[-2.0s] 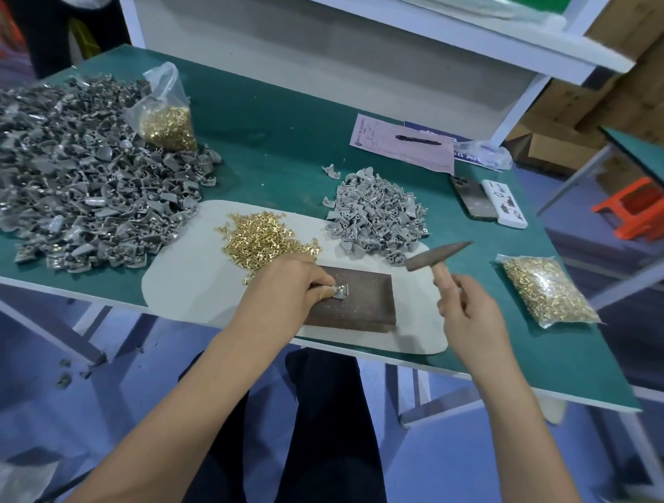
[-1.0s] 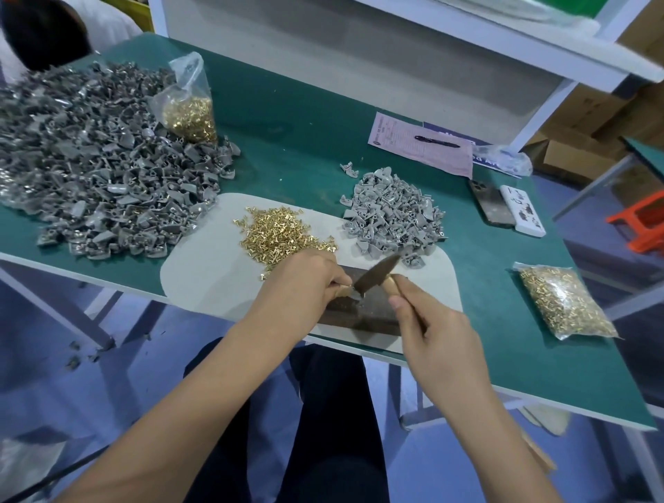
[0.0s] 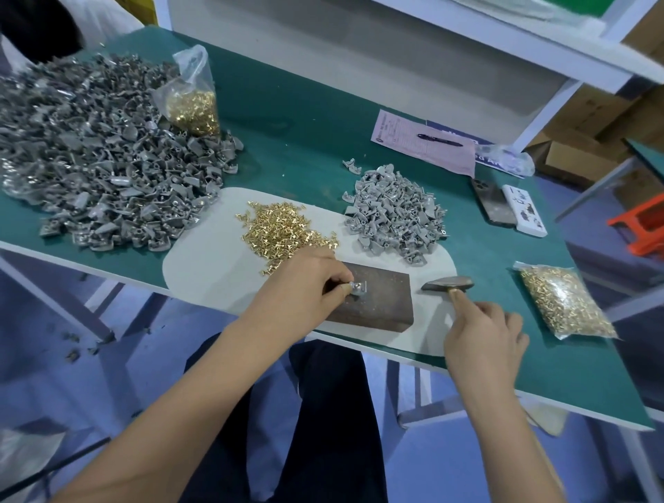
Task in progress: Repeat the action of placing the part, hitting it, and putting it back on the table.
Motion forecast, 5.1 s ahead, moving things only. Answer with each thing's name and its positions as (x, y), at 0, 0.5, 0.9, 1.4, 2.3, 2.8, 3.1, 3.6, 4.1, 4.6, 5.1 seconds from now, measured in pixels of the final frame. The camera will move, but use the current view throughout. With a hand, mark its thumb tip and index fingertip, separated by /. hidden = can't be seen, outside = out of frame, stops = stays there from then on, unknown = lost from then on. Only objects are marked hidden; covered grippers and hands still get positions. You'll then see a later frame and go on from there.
hammer with wooden handle: (456, 299) (473, 332) stops
small gray plastic part: (358, 288) (285, 253) (166, 232) (135, 207) hidden hidden hidden hidden hidden hidden hidden
small gray plastic part: hidden hidden hidden hidden hidden hidden hidden (376, 245) (371, 232) (368, 271) (369, 286)
left hand: (350, 283)/(352, 283) (282, 267)/(284, 258) (166, 233)/(162, 236) (125, 216)/(126, 213) (311, 265)/(311, 256) (317, 252)/(321, 253) (340, 240)/(343, 243) (376, 248)/(374, 238) (373, 238)/(388, 222) (365, 267)/(370, 258) (372, 262)/(379, 257)
right hand: (466, 322)/(457, 291) (297, 257)/(290, 245) (182, 235)/(171, 237) (145, 198)/(140, 200) (338, 242)/(337, 236) (342, 245)/(337, 253) (395, 239)/(391, 236) (429, 251)/(419, 255) (414, 254)/(412, 245) (409, 263)/(407, 256) (405, 285)/(400, 276)

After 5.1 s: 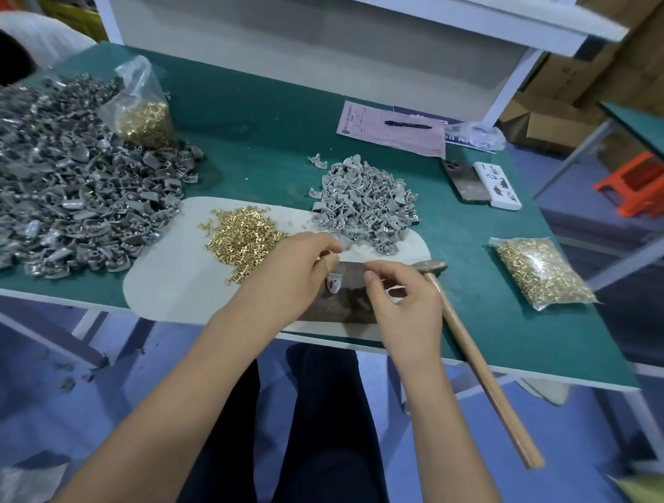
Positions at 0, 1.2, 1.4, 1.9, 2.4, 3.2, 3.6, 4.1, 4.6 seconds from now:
hammer with wooden handle: (452, 317) (452, 317) (452, 317) (437, 293) (391, 283) (372, 279) (383, 271) (398, 262) (425, 304)
left hand: (334, 256)/(342, 251) (325, 283)/(328, 284) (325, 283)/(330, 279) (329, 283)/(329, 281) (333, 281)/(328, 278) (330, 281)/(330, 279) (330, 281)/(330, 278) (331, 282)/(330, 279) (316, 281)/(317, 281)
right hand: (371, 276)/(364, 267) (335, 274)/(328, 277) (338, 280)/(328, 281) (426, 294)/(452, 289) (387, 277)/(378, 270) (376, 277)/(367, 260) (384, 276)/(376, 256) (401, 262)/(394, 243) (378, 276)/(373, 265)

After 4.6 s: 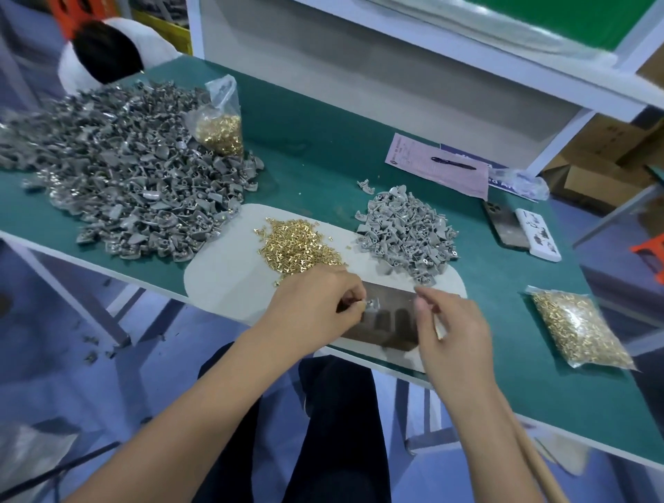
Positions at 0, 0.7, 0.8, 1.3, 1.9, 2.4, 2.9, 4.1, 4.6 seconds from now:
small gray plastic part: (370, 305) (207, 260) (195, 248) (191, 224) hidden hidden hidden hidden hidden
left hand: (361, 299)/(361, 300) (202, 265)/(204, 255) (190, 253)/(187, 242) (188, 240)/(189, 227) (293, 267)/(298, 258) (342, 257)/(345, 252) (373, 245)/(369, 238) (355, 301)/(360, 298) (357, 302)/(364, 301)
right hand: (420, 304)/(415, 293) (219, 260)/(221, 266) (207, 246)/(207, 252) (194, 220)/(198, 223) (314, 262)/(311, 259) (398, 261)/(400, 255) (432, 286)/(428, 274) (375, 300)/(373, 300) (368, 304)/(362, 299)

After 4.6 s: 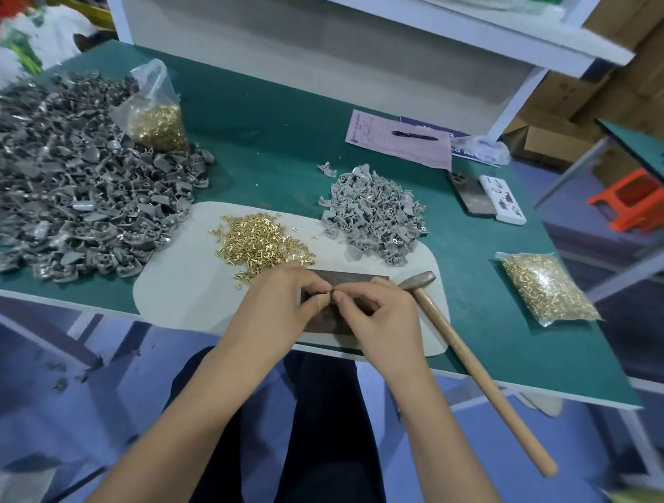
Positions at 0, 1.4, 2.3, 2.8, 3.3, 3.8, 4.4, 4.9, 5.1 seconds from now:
hammer with wooden handle: (444, 326) (440, 308) (381, 284) (377, 288) (368, 299) (370, 295) (402, 294) (422, 323) (439, 356)
left hand: (328, 296)/(334, 293) (329, 288)/(327, 289) (311, 289)/(319, 287) (319, 286)/(321, 290) (316, 288)/(319, 290) (326, 283)/(326, 288) (334, 286)/(331, 284) (334, 287)/(332, 285) (328, 287)/(330, 285)
right hand: (339, 295)/(332, 291) (439, 309)/(441, 303) (381, 277)/(371, 257) (384, 285)/(375, 261) (377, 289)/(368, 267) (384, 287)/(375, 266) (413, 287)/(408, 262) (414, 308)/(416, 287) (341, 294)/(340, 286)

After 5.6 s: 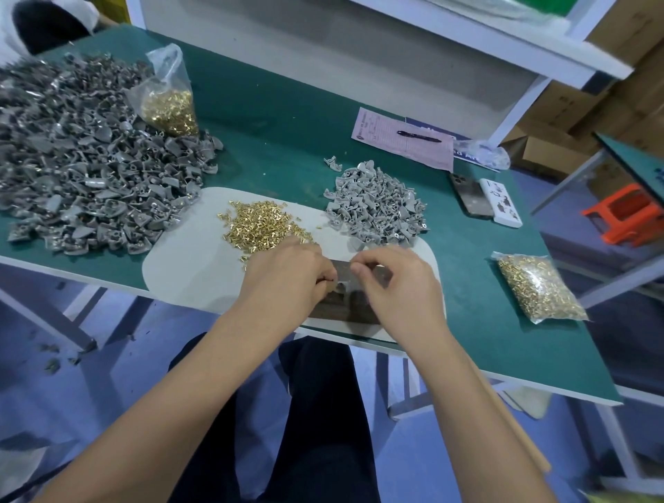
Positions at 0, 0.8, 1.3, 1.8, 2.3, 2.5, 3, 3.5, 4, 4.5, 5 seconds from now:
hammer with wooden handle: (448, 337) (448, 337) (448, 337) (448, 337) (448, 337) (448, 337) (448, 337) (428, 306) (391, 275) (381, 268) (412, 278)
right hand: (357, 266)/(352, 268) (345, 280)/(336, 279) (344, 280)/(344, 279) (348, 278)/(339, 283) (348, 275)/(334, 279) (346, 277)/(338, 284) (347, 278)/(336, 284) (427, 314)/(432, 310) (395, 277)/(382, 265) (394, 272)/(380, 260) (417, 282)/(405, 268)

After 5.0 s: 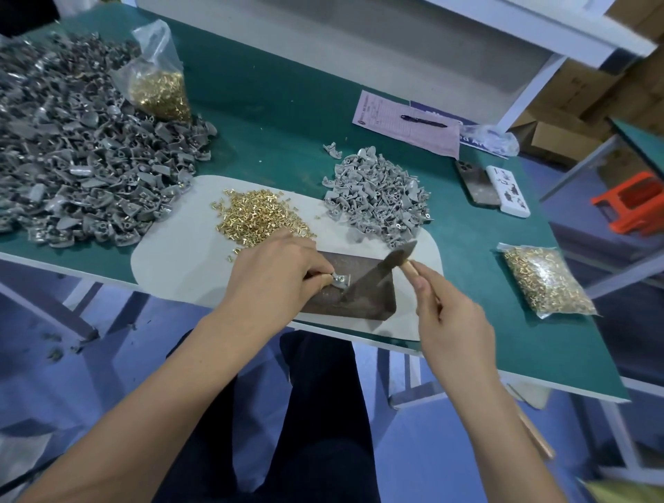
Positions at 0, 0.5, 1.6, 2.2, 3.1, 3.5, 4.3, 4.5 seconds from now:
hammer with wooden handle: (412, 274) (443, 298) (450, 315) stops
small gray plastic part: (340, 281) (336, 278) (95, 218) hidden hidden hidden hidden hidden
small gray plastic part: hidden hidden hidden hidden hidden hidden (331, 252) (334, 270)
left hand: (335, 271)/(334, 269) (320, 281)/(319, 282) (82, 227)/(78, 218) (140, 223)/(147, 208) (264, 240)/(268, 234) (325, 221)/(327, 213) (320, 257)/(323, 246) (321, 272)/(328, 264)
right hand: (418, 277)/(406, 261) (448, 312)/(443, 290) (103, 197)/(108, 202) (161, 192)/(168, 194) (301, 219)/(299, 219) (376, 221)/(367, 238) (366, 230)/(362, 222) (362, 253)/(359, 245)

